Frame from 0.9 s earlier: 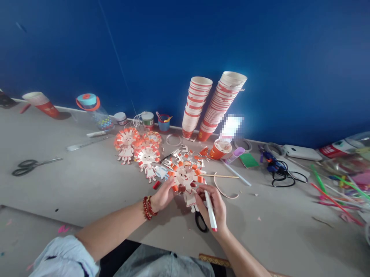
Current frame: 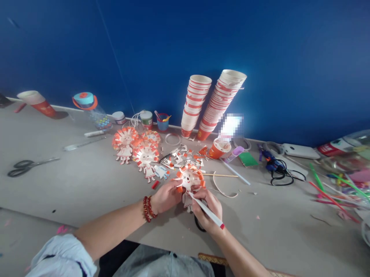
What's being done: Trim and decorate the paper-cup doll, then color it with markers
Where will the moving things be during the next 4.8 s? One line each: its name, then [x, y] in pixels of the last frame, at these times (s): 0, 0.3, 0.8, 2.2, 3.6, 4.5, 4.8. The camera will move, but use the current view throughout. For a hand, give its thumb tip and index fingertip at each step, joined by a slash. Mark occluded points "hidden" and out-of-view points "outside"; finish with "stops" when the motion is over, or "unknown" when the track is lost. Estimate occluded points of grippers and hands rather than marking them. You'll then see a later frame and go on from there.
white marker with red end: [207, 210] [207, 209] [207, 208] [209, 209] [208, 210] [207, 211] [216, 214]
right hand: [195, 200]/[195, 201] [195, 198]/[194, 200] [195, 197]/[194, 199] [195, 199]/[195, 201] [195, 200]/[195, 203] [194, 201]/[194, 204] [204, 201]/[202, 196]

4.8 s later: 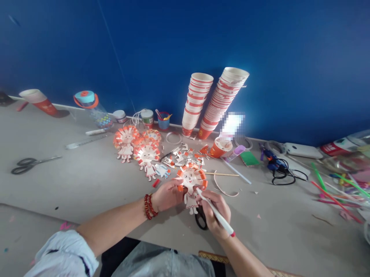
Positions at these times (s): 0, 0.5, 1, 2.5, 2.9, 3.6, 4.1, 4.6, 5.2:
white marker with red end: [216, 213] [211, 200] [209, 199] [208, 214] [208, 214] [208, 215] stops
left hand: [184, 180]/[195, 181] [178, 177]/[194, 175] [189, 183]/[188, 191] [193, 188]/[189, 195] stops
right hand: [205, 200]/[202, 195] [197, 192]/[204, 182] [196, 193]/[202, 182] [195, 202]/[194, 205] [195, 202]/[195, 205] [195, 203]/[194, 206] [195, 205]/[195, 209] stops

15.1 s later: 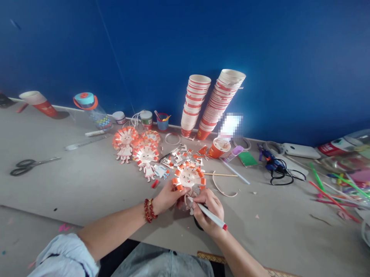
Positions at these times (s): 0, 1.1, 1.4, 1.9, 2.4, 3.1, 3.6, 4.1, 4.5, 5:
right hand: [196, 203]/[195, 205] [197, 203]/[196, 208] [196, 204]/[196, 208] [197, 205]/[197, 209] [197, 206]/[197, 209] [197, 207]/[197, 212] stops

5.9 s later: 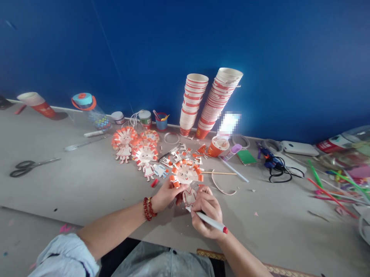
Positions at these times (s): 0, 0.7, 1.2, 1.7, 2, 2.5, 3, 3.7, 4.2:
paper-cup doll with orange fringe: [187, 183] [187, 183] [187, 183] [187, 182] [187, 182] [185, 181] [184, 180] [181, 177] [181, 176]
white marker with red end: [208, 219] [208, 222] [209, 220] [216, 219] [223, 208] [218, 200] [212, 202] [218, 204] [216, 203]
right hand: [195, 211]/[195, 215] [196, 213]/[196, 217] [196, 211]/[196, 215] [201, 206]/[200, 208] [214, 196]/[212, 187] [205, 192]/[210, 182] [198, 196]/[202, 185] [208, 192]/[204, 183] [204, 192]/[200, 185]

